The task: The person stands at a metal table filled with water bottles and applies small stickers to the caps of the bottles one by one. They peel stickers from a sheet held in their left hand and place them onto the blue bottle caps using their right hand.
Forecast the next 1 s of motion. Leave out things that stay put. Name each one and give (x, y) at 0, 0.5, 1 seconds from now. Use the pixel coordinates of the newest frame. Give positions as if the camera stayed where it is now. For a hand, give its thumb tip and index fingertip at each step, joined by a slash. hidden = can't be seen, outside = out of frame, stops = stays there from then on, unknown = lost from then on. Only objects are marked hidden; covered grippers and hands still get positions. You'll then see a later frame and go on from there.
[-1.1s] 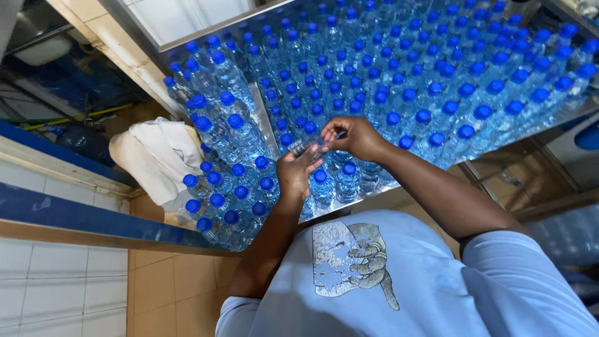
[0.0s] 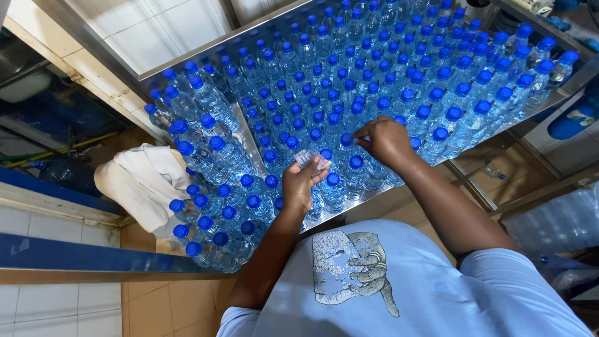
right hand: (358, 142)/(358, 140) (341, 161)/(336, 142) (330, 162)/(331, 158)

